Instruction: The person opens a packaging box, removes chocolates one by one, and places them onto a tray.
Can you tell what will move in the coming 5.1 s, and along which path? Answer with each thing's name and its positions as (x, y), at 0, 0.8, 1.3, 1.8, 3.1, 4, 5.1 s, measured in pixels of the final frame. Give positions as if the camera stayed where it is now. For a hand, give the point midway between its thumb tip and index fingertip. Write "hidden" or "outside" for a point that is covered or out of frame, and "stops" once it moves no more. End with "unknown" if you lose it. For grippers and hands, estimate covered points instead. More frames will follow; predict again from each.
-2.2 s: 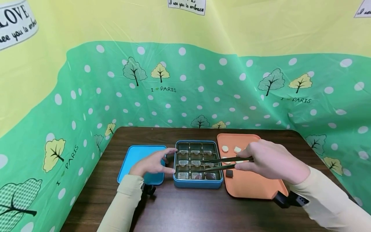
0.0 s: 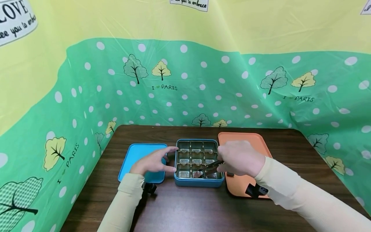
dark metal tongs: (213, 167) (212, 167) (213, 163) (230, 155) (266, 168) (261, 164) (235, 166)
triangular brown chocolate: (198, 174) (195, 174) (195, 169) (207, 158) (245, 172) stops
right hand: (227, 170) (228, 173) (233, 170) (245, 162) (283, 172) (279, 169) (252, 174)

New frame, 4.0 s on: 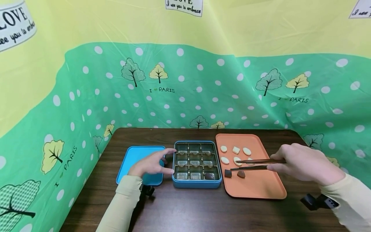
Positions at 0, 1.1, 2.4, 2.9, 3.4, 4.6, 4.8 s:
dark metal tongs: (257, 164) (231, 167) (226, 169) (227, 169) (228, 166) (255, 161) (263, 163)
oval dark chocolate: (209, 176) (209, 176) (208, 175) (208, 175) (207, 172) (228, 162) (237, 165)
right hand: (274, 169) (248, 174) (242, 176) (243, 176) (245, 174) (271, 166) (280, 168)

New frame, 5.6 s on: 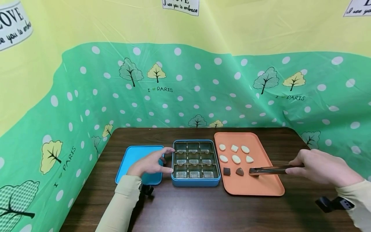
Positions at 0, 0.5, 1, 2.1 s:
dark metal tongs: (277, 170) (280, 169) (278, 155) hidden
right hand: (295, 173) (298, 170) (298, 159) unknown

